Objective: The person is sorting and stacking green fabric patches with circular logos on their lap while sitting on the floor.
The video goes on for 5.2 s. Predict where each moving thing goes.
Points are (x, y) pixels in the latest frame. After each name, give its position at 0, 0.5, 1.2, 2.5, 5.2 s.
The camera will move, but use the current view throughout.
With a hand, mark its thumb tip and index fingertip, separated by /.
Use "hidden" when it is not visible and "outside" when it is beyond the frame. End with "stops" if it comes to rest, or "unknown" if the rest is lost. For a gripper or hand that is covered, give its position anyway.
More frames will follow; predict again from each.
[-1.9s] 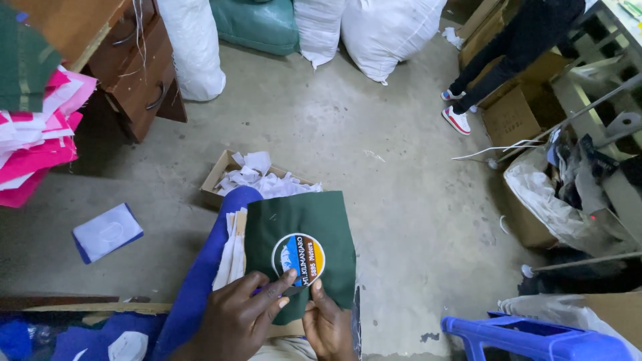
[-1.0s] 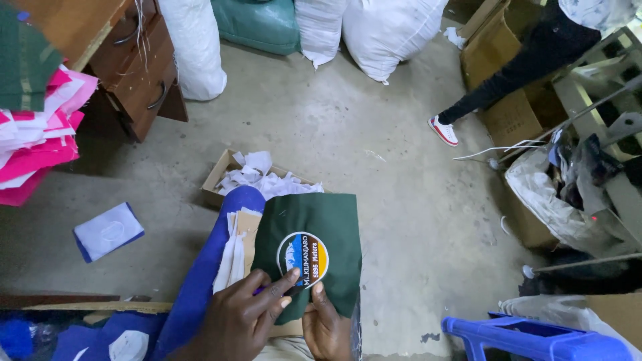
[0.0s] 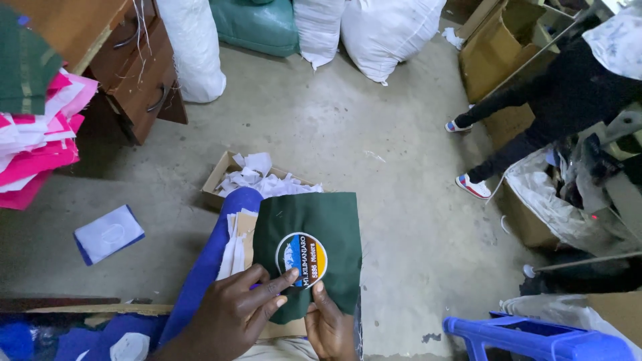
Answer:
green fabric patch with round logo and pale stripe: (24, 62) (24, 62) (24, 62) (24, 62) outside
small purple thread snips: (258, 288) hidden hidden (274, 296) hidden
left hand: (278, 300)/(296, 274) (279, 299)/(296, 277) (281, 300)/(296, 276) (284, 298)/(296, 276) (3, 76)/(11, 77)

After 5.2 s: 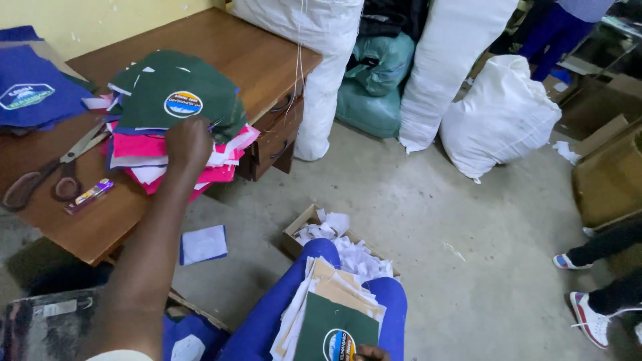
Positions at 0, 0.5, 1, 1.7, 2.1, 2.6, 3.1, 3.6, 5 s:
green fabric patch with round logo: hidden (335, 352) (361, 353) (350, 317) stops
green fabric patch with round logo and pale stripe: (181, 97) (169, 113) (197, 131) (372, 339) (361, 344) (372, 344) (371, 349) (369, 349) (366, 351)
small purple thread snips: hidden (152, 147) hidden hidden hidden (327, 350) (326, 347) (325, 349) hidden
left hand: (200, 132)/(203, 133) (165, 146)/(163, 145) (158, 145)/(162, 137) (323, 347)/(333, 348) (295, 300)/(302, 283) outside/(357, 343) outside/(356, 346) outside/(354, 348) outside/(354, 353)

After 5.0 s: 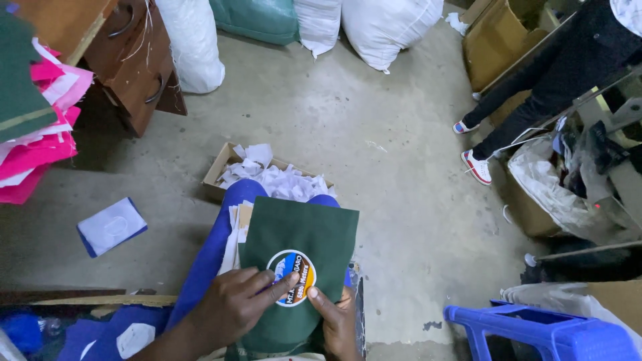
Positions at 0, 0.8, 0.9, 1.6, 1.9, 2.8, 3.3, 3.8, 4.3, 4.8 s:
small purple thread snips: hidden hidden hidden hidden hidden hidden hidden (238, 279) (275, 292) hidden
left hand: (269, 294)/(295, 276) (283, 292)/(290, 262) (283, 293)/(292, 264) (278, 284)/(283, 255) (283, 284)/(283, 255) (283, 281)/(286, 253) (283, 279)/(287, 252) (270, 291)/(279, 264) (281, 300)/(287, 262) (274, 302)/(287, 279)
right hand: (311, 292)/(304, 278) (317, 294)/(306, 276) (322, 288)/(312, 276) (320, 290)/(315, 273) (320, 289)/(316, 272) (319, 289)/(322, 264) (320, 285)/(320, 270) (327, 274)/(312, 265) (316, 273)/(306, 265) (320, 279)/(309, 271)

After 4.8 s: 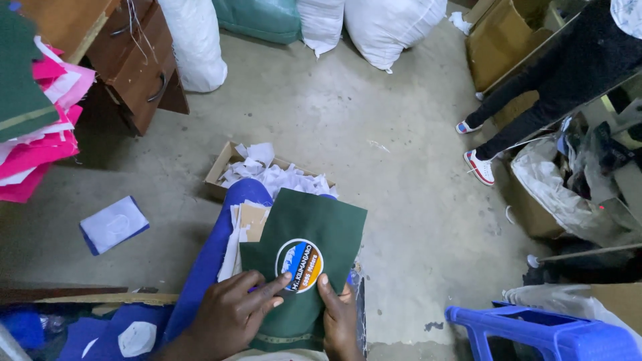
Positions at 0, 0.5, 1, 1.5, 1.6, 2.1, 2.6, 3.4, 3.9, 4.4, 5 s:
left hand: (276, 301)/(289, 279) (273, 300)/(288, 278) (273, 302)/(290, 280) (274, 300)/(288, 281) (275, 301)/(290, 282) (278, 302)/(293, 280) (272, 304)/(292, 283) (275, 301)/(292, 281) (276, 302)/(291, 282) (278, 301)/(291, 282) (290, 346)/(292, 300)

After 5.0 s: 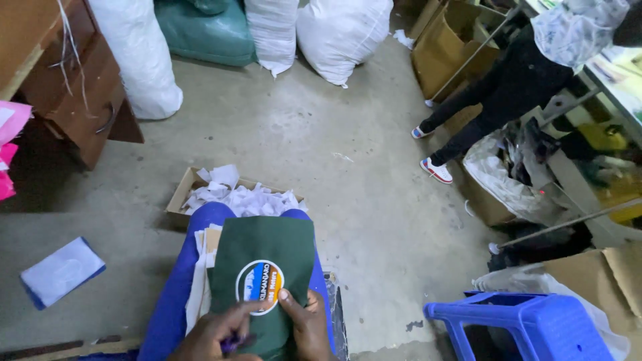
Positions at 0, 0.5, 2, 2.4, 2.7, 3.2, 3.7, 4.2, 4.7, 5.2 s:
green fabric patch with round logo and pale stripe: (263, 284) (256, 294) (179, 259) stops
green fabric patch with round logo and loose threads: outside outside (243, 276) (219, 281) (230, 280) (212, 296) (222, 283) (221, 284) (235, 283) (242, 285)
small purple thread snips: (235, 344) hidden (244, 319) (242, 314) (241, 310) (220, 289) (228, 286) (222, 288) (218, 289) (239, 291)
left hand: outside/(263, 315) (241, 304)/(256, 283) (234, 325)/(250, 302) (245, 359)/(264, 355) (240, 317)/(263, 294) (240, 294)/(239, 265) (244, 302)/(238, 269) (239, 299)/(244, 279) (237, 299)/(238, 295) (239, 301)/(242, 286)

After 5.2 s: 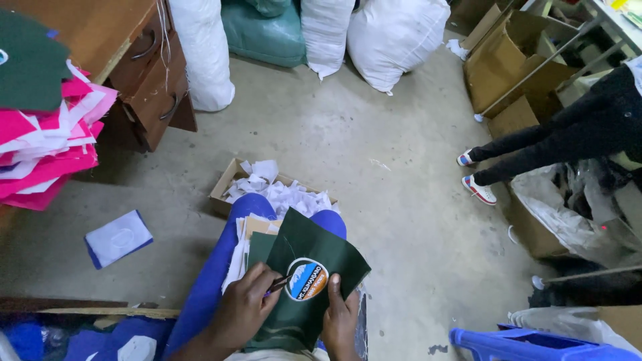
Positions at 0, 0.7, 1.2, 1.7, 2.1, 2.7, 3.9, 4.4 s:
green fabric patch with round logo and loose threads: (305, 279) (308, 279) (310, 281) (301, 287) (294, 294) (320, 282) (292, 296) (291, 290)
small purple thread snips: (275, 286) (270, 289) (266, 283) (266, 304) hidden hidden (276, 295) (269, 299)
left hand: (273, 295)/(278, 281) (273, 295)/(281, 278) (267, 290)/(267, 284) (278, 310)/(295, 306) (268, 319)/(275, 311) (264, 323)/(252, 331) (268, 296)/(283, 282) (266, 296)/(284, 274)
right hand: (338, 276)/(329, 275) (342, 276)/(334, 276) (346, 276)/(337, 282) (334, 277)/(321, 281) (333, 289)/(329, 276) (352, 270)/(346, 264) (324, 282)/(318, 273) (327, 283)/(324, 269)

